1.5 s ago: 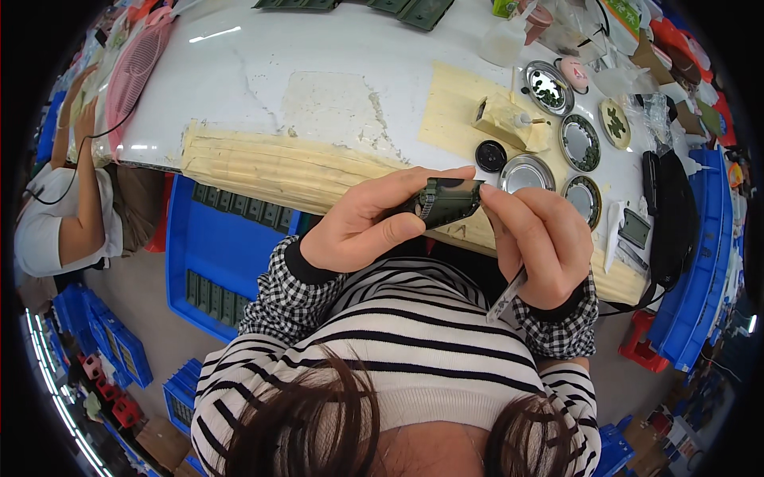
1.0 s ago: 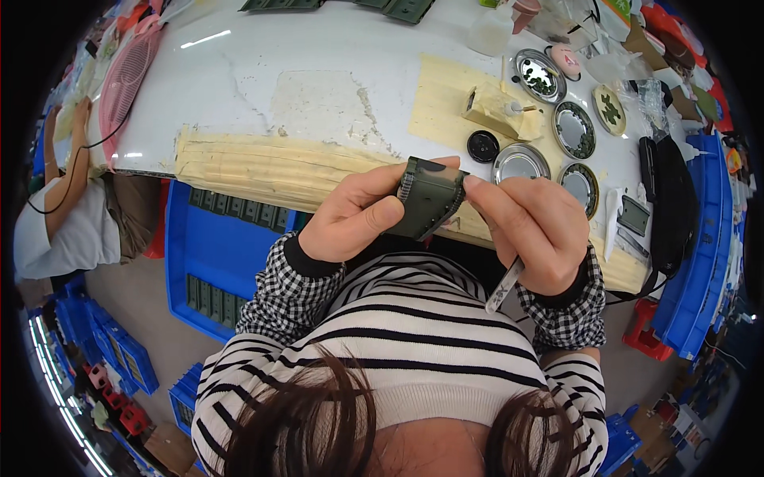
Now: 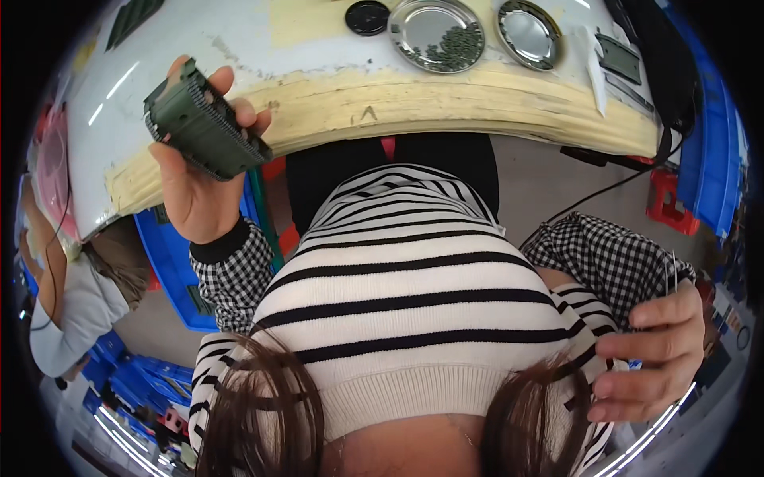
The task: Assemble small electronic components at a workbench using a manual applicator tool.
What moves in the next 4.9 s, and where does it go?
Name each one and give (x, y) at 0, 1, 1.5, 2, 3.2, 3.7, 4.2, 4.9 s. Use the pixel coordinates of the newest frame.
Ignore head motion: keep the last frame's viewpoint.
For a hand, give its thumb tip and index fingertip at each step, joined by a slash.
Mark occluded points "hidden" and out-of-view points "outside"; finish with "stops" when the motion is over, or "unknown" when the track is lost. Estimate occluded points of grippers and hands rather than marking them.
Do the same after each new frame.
green camouflage plastic shell: (207, 122) (204, 118) (184, 125) (178, 121) (162, 91) (191, 70) (212, 65) (196, 119)
metal tweezers: (671, 284) hidden hidden (701, 278) (692, 151) (678, 105) hidden hidden
left hand: (138, 162)/(188, 66) (145, 138)/(188, 62) (129, 145)/(169, 69) (142, 119)/(166, 75) (181, 87)/(138, 82) (243, 53)/(147, 56) (261, 56)/(168, 50) (217, 62)/(136, 66)

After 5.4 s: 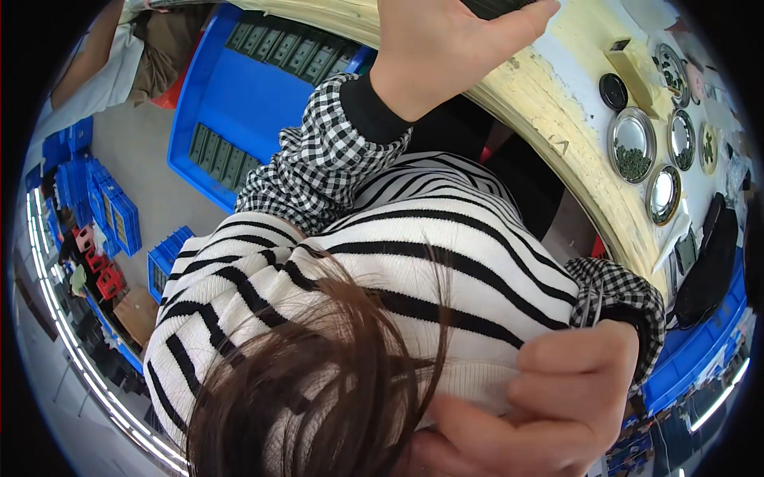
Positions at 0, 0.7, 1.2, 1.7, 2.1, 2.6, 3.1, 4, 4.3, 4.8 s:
green camouflage plastic shell: (495, 7) (447, 2) outside outside outside outside outside (541, 67) (545, 74) (553, 77)
metal tweezers: (592, 310) hidden hidden (568, 421) (597, 417) (654, 373) (690, 333) (704, 237) (679, 227) (666, 226)
left hand: (527, 1)/outside outside outside outside outside outside outside (569, 111)/(542, 28) (568, 119)/(550, 37) (567, 132)/(565, 42)

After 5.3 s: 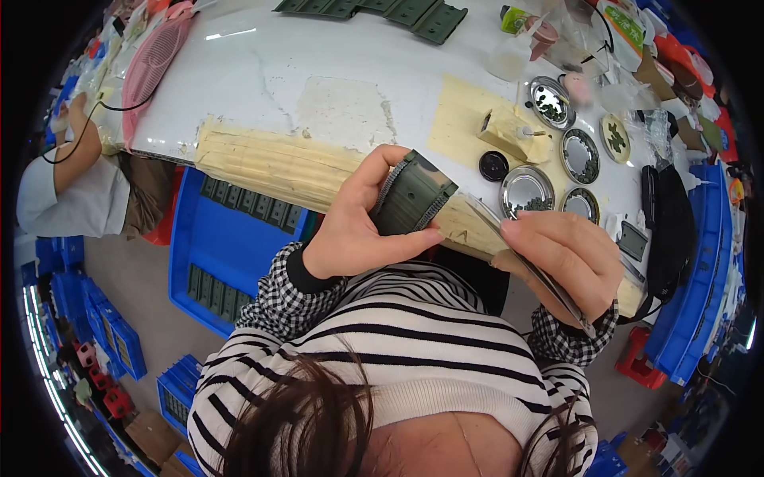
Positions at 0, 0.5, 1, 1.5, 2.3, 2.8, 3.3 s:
metal tweezers: (531, 266) (521, 267) (524, 270) (577, 249) (504, 270) (483, 274) (510, 278)
left hand: (433, 236)/(422, 164) (436, 246)/(430, 177) (433, 250)/(432, 189) (442, 212)/(409, 157) (450, 219)/(422, 170) (451, 225)/(425, 169) (453, 228)/(425, 168)
right hand: (497, 268)/(512, 228) (491, 262)/(492, 229) (490, 263)/(489, 233) (528, 244)/(549, 210) (470, 200)/(475, 166) (477, 209)/(473, 169) (488, 202)/(491, 166)

